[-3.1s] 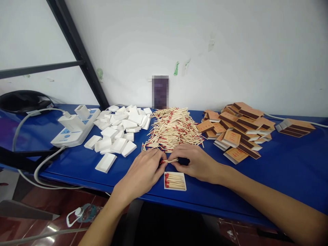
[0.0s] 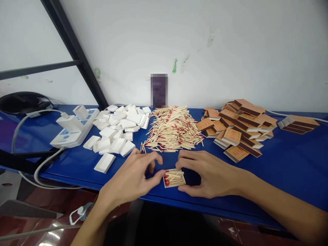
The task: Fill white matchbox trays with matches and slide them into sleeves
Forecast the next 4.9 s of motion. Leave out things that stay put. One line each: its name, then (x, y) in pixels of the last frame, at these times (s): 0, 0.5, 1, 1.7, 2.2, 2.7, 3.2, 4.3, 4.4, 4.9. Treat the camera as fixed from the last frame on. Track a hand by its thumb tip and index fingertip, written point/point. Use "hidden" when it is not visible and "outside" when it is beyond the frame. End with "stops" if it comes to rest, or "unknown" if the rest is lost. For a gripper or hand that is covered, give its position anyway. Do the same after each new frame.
left hand: (164, 173)/(162, 168) (169, 187)/(169, 175) (167, 187)/(172, 179) (166, 187)/(174, 177) (168, 187)/(174, 181) (169, 188)/(169, 182) (168, 187)/(165, 175) (155, 155)/(158, 153) (154, 155)/(158, 152) (156, 159)/(164, 150)
right hand: (181, 186)/(179, 175) (182, 176)/(181, 179) (181, 173)/(179, 177) (178, 173)/(178, 176) (176, 173)/(174, 173) (181, 172)/(175, 173) (185, 171)/(180, 172) (180, 156)/(172, 154) (180, 156)/(172, 153) (180, 154)/(173, 151)

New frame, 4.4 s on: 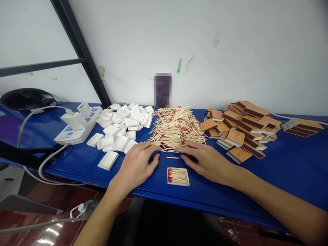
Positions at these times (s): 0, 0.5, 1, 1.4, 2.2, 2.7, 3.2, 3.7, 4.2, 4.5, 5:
left hand: (157, 154)/(161, 151) (159, 157)/(167, 149) (160, 157)/(166, 151) (159, 157)/(166, 151) (159, 157)/(167, 150) (158, 157)/(166, 152) (161, 158)/(170, 152) (162, 158)/(169, 153) (165, 160)/(171, 153) (168, 162)/(170, 157) (167, 161)/(167, 158)
right hand: (183, 155)/(174, 153) (183, 154)/(175, 150) (186, 148)/(182, 149) (186, 145)/(185, 148) (184, 151)/(181, 151) (187, 147)/(183, 148) (180, 152)/(178, 156) (178, 157)/(177, 159) (178, 158)/(175, 162) (176, 158)/(172, 160) (175, 158)/(171, 162)

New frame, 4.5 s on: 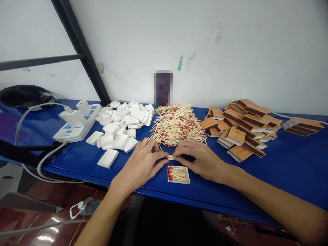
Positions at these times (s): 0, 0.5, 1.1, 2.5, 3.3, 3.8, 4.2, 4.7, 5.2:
orange matchbox sleeve: (240, 153) (240, 153) (240, 153) (240, 153) (240, 153) (232, 155) (227, 157) (200, 173) (194, 172)
small bunch of red-tipped matches: (172, 158) (171, 157) (174, 155) (177, 171) hidden hidden hidden hidden hidden
left hand: (168, 160)/(170, 155) (167, 159)/(167, 156) (164, 155)/(168, 153) (176, 181)/(173, 171) (176, 180)/(173, 170) (175, 179)/(173, 168) (174, 179)/(178, 172) (177, 182)/(176, 168) (178, 182)/(179, 165)
right hand: (176, 156)/(172, 159) (175, 156)/(171, 160) (179, 154)/(175, 157) (186, 164)/(179, 166) (179, 164)/(175, 162) (212, 148)/(204, 147) (246, 171)/(216, 164) (199, 179)/(192, 168) (191, 181)/(187, 168)

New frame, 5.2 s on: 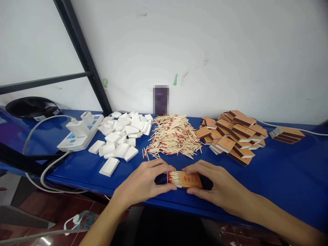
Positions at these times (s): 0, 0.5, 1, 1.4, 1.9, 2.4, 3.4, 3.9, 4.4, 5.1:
white matchbox tray with matches: (176, 179) (170, 180) (169, 179) (168, 180) (177, 193) hidden hidden hidden hidden hidden
orange matchbox sleeve: (191, 180) (180, 182) (180, 180) (178, 183) (185, 194) (293, 129) stops
empty white matchbox tray: (131, 154) (131, 154) (131, 154) (131, 154) (131, 154) (131, 154) (131, 154) (131, 152) (173, 184) (172, 184)
orange matchbox sleeve: (217, 149) (217, 149) (217, 149) (217, 149) (217, 149) (217, 149) (217, 149) (217, 146) (209, 167) hidden
left hand: (176, 190)/(177, 173) (178, 202)/(164, 180) (170, 178)/(175, 167) (171, 178)/(178, 161) (183, 190)/(183, 171) (130, 148)/(128, 144) (125, 153)/(125, 147) (129, 150)/(132, 146) (168, 177)/(178, 176) (135, 148)/(136, 160)
right hand: (188, 188)/(184, 176) (178, 192)/(171, 180) (179, 186)/(170, 176) (179, 187)/(169, 178) (188, 203)/(175, 193) (307, 116)/(299, 116) (240, 156)/(231, 143) (229, 151)/(220, 145) (216, 166)/(202, 161) (163, 164)/(154, 164)

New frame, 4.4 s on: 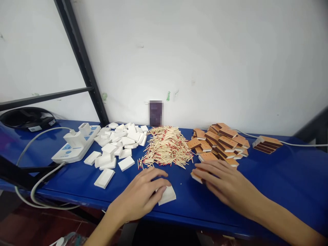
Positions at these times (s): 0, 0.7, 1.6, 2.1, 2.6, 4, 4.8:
left hand: (162, 187)/(172, 186) (132, 160)/(132, 170) (129, 156)/(119, 172) (153, 183)/(161, 183) (149, 187)/(158, 190) (151, 178)/(167, 172) (152, 180)/(162, 180)
right hand: (206, 176)/(193, 172) (158, 175)/(149, 175) (150, 179)/(148, 181) (165, 177)/(161, 180) (181, 178)/(178, 180) (175, 179)/(169, 179) (176, 175)/(171, 177)

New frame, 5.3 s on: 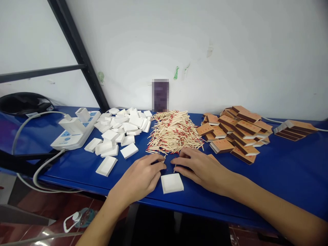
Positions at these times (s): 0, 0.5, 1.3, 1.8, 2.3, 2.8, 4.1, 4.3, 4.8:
small bunch of red-tipped matches: hidden (163, 162) (169, 163) (168, 165) (166, 167) (168, 166) stops
left hand: (158, 168)/(168, 169) (153, 161)/(161, 166) (160, 169)/(169, 170) (158, 160)/(155, 171) (156, 168)/(161, 166) (158, 168)/(158, 170) (160, 165)/(164, 168) (160, 166)/(164, 168) (171, 189)/(164, 175)

